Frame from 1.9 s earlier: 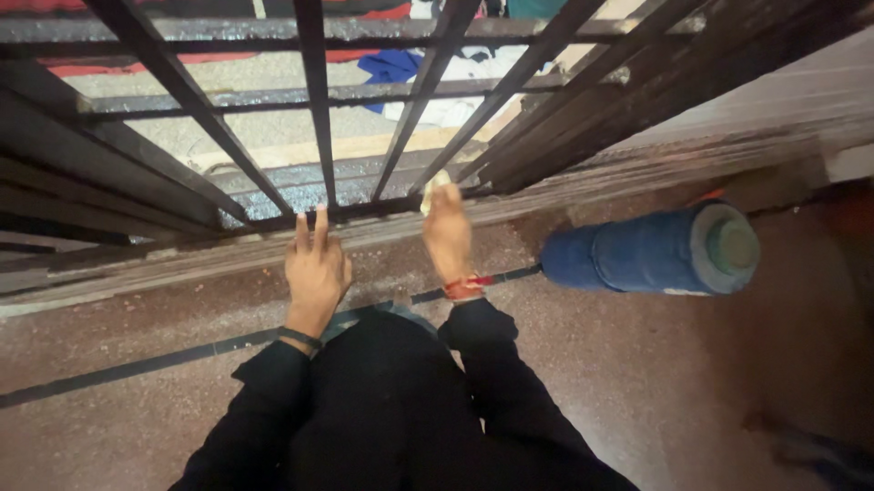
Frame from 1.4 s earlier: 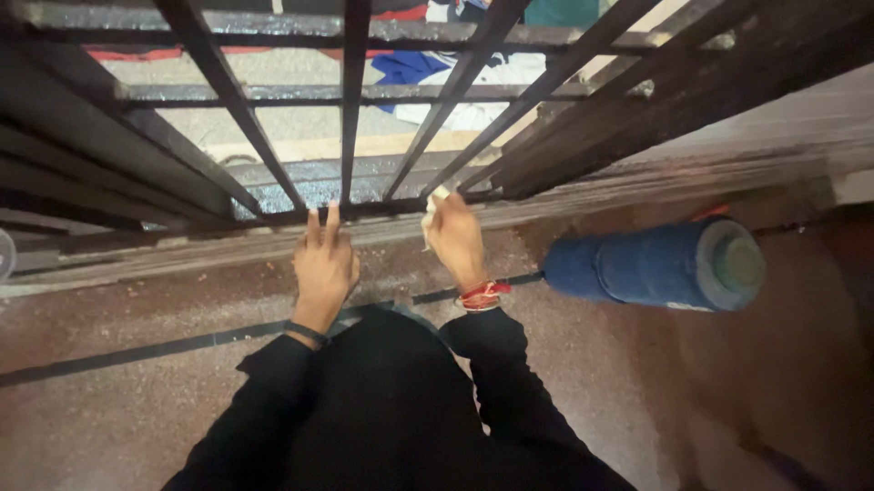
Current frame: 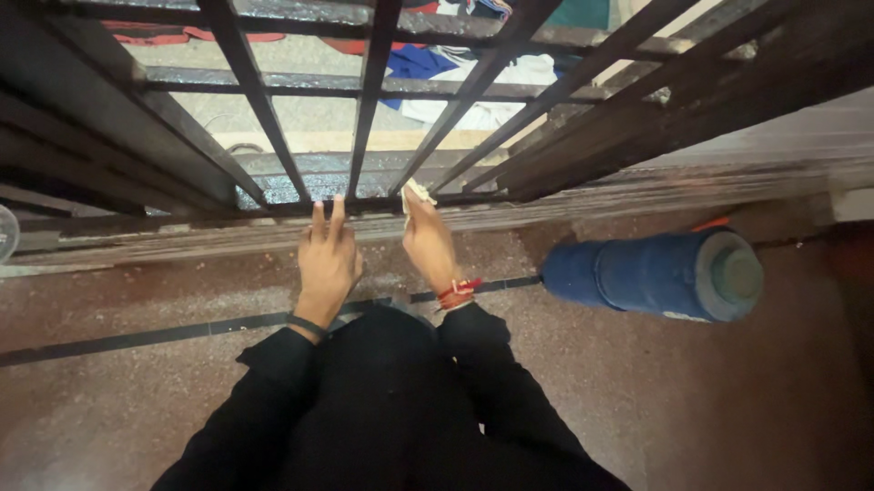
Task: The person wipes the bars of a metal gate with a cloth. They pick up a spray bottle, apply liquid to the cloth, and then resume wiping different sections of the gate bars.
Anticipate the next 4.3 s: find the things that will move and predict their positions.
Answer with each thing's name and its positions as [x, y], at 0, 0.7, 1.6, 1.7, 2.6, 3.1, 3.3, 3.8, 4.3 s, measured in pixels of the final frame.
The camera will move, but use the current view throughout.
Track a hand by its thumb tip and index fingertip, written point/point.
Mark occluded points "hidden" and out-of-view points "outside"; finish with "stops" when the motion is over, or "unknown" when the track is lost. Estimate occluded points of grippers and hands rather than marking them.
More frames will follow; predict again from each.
pale yellow cloth: [415, 195] [422, 180] [378, 215] [379, 203] [378, 202] [351, 238] [353, 219] [354, 180] [357, 184]
left hand: [352, 245]/[345, 228] [353, 246]/[346, 233] [360, 254]/[348, 234] [355, 260]/[345, 241] [336, 300]/[332, 292] [357, 261]/[352, 238] [367, 239]/[358, 221] [359, 208]/[361, 174] [367, 203]/[370, 182]
right hand: [414, 216]/[404, 187] [417, 214]/[409, 188] [392, 235]/[391, 208] [389, 229]/[389, 201] [371, 242]/[378, 207] [365, 266]/[362, 249] [367, 278]/[362, 250] [382, 298]/[376, 276] [379, 296]/[371, 276]

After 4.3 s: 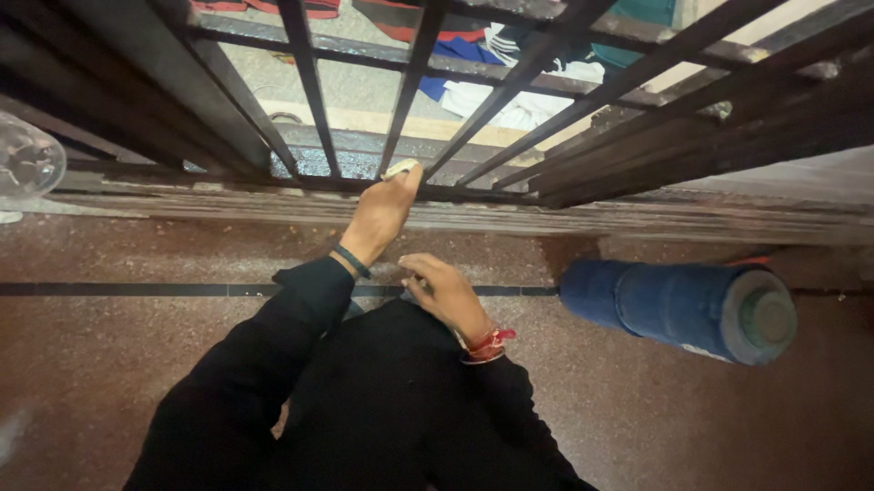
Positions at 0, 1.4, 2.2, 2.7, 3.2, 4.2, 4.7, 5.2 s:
pale yellow cloth: [400, 169] [368, 165] [333, 173] [334, 162] [325, 163] [328, 163] [357, 223] [318, 160]
left hand: [406, 190]/[413, 170] [377, 188]/[381, 175] [332, 187]/[333, 185] [338, 183]/[341, 179] [336, 189]/[337, 182] [333, 190]/[336, 175] [358, 240]/[359, 222] [333, 264]/[325, 233]
right hand: [405, 282]/[400, 261] [403, 312]/[403, 289] [402, 312]/[398, 289] [400, 313]/[395, 293] [400, 314]/[396, 292] [399, 315]/[396, 293] [380, 272]/[375, 235] [332, 180]/[340, 159]

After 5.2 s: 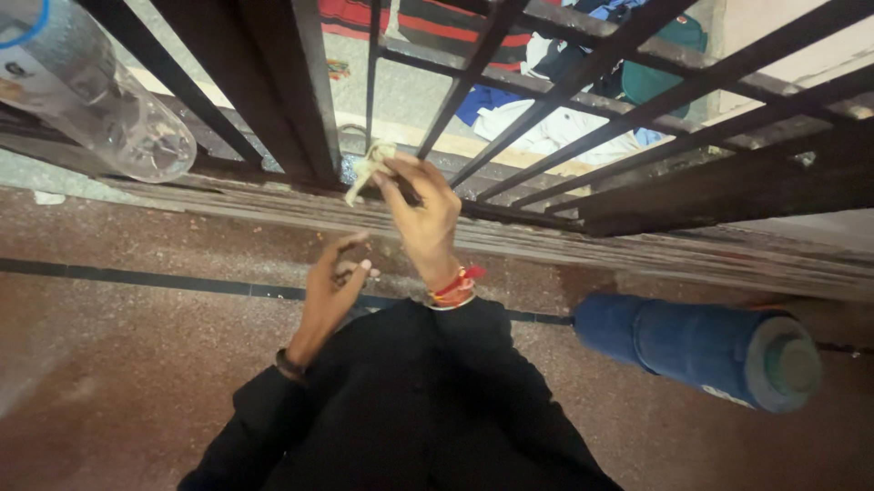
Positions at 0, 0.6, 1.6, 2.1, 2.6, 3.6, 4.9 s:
pale yellow cloth: [370, 165] [361, 169] [381, 159] [373, 127] [361, 123] [339, 194] [495, 217]
left hand: [366, 265]/[361, 235] [331, 277]/[339, 258] [373, 181]/[371, 164] [372, 162]/[378, 144] [358, 160]/[363, 143] [346, 210]/[344, 199] [359, 273]/[359, 257]
right hand: [381, 184]/[391, 165] [369, 173]/[379, 154] [382, 266]/[375, 246] [395, 286]/[389, 275] [398, 289]/[392, 281] [401, 281]/[394, 258] [483, 232]/[491, 213]

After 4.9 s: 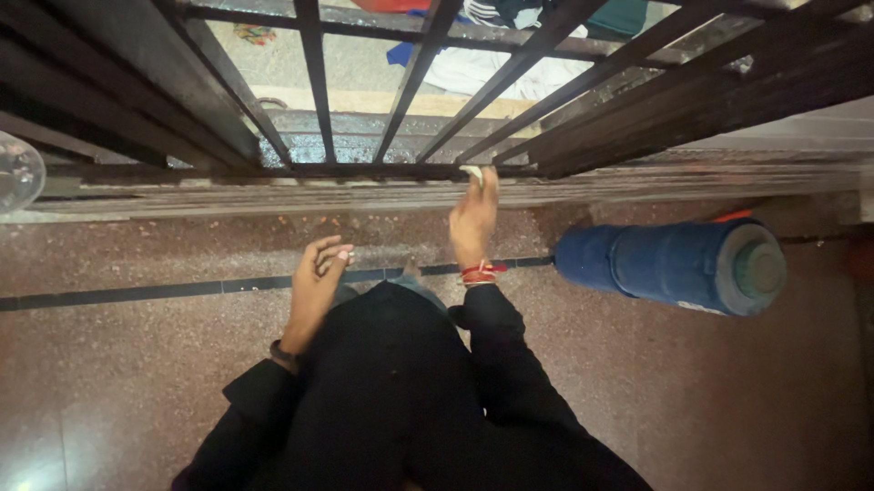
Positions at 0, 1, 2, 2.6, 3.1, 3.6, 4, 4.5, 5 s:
pale yellow cloth: [472, 173] [412, 174] [335, 174] [327, 172] [398, 174] [432, 177] [425, 217] [437, 194] [437, 123]
left hand: [342, 255]/[338, 239] [346, 257]/[344, 239] [337, 259]/[332, 243] [331, 262]/[324, 245] [338, 257]/[332, 241] [351, 249]/[348, 235] [409, 233]/[404, 199] [381, 210]/[379, 198] [414, 155]/[415, 127]
right hand: [463, 191]/[467, 170] [429, 205]/[426, 182] [333, 219]/[340, 168] [325, 215]/[330, 167] [378, 210]/[393, 169] [420, 201]/[426, 175] [430, 223]/[431, 204] [477, 192]/[477, 182] [441, 140]/[452, 118]

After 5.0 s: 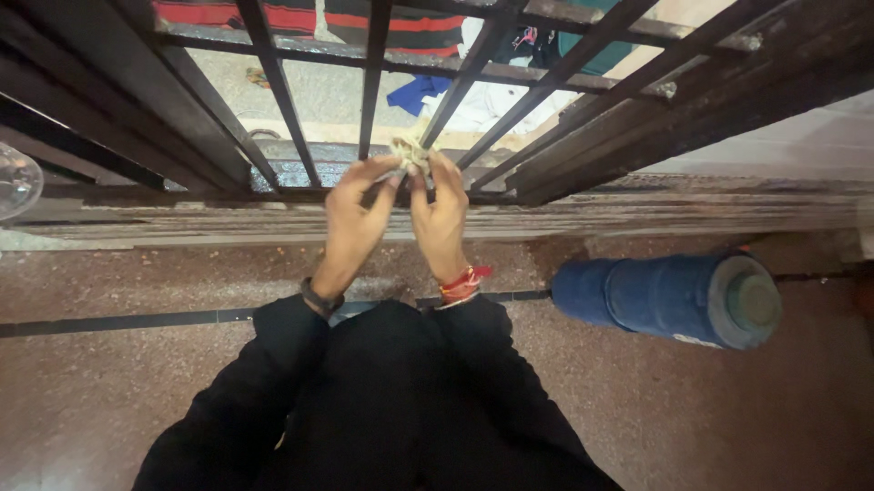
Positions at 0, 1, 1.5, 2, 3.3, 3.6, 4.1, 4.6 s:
pale yellow cloth: [412, 153] [452, 121] [478, 91] [499, 75] [552, 102] [533, 96] [549, 99] [536, 63]
left hand: [392, 181]/[392, 156] [422, 200]/[419, 150] [378, 260]/[375, 218] [366, 265]/[362, 224] [369, 259]/[369, 228] [373, 260]/[375, 231] [346, 157]/[328, 109] [352, 129]/[367, 116]
right hand: [416, 168]/[426, 148] [469, 138]/[488, 124] [483, 103]/[491, 59] [496, 95]/[504, 90] [573, 107]/[588, 98] [559, 98]/[563, 78] [563, 109]/[569, 92] [540, 102]/[547, 90]

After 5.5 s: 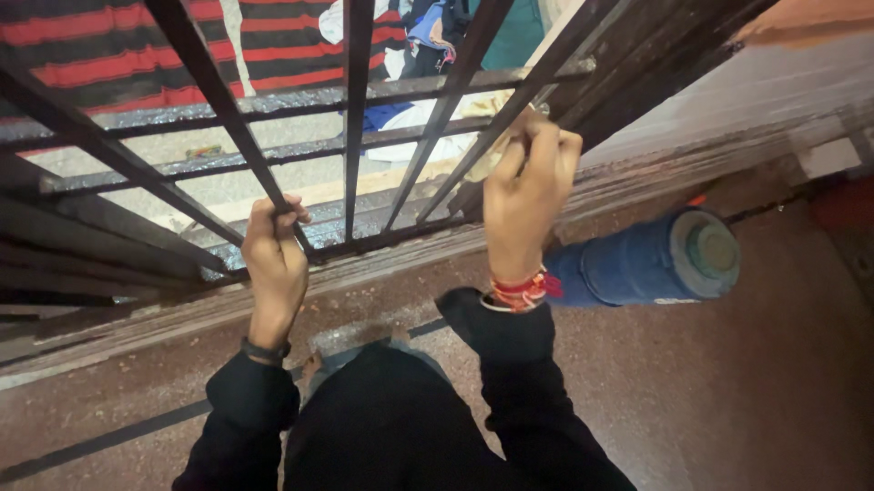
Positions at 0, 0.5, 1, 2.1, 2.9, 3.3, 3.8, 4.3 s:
pale yellow cloth: [492, 134] [495, 147] [511, 135] [333, 142] [306, 161] [302, 146] [316, 133] [296, 146]
left hand: [282, 218]/[294, 203] [282, 210]/[295, 200] [284, 212]/[293, 201] [292, 220]/[296, 193] [297, 221]/[300, 191] stops
right hand: [525, 143]/[523, 125] [526, 138]/[536, 133] [527, 135]/[539, 132] [303, 178]/[297, 161] [304, 182]/[304, 158] [314, 197]/[299, 181] [302, 208]/[290, 200] [290, 217]/[285, 208]

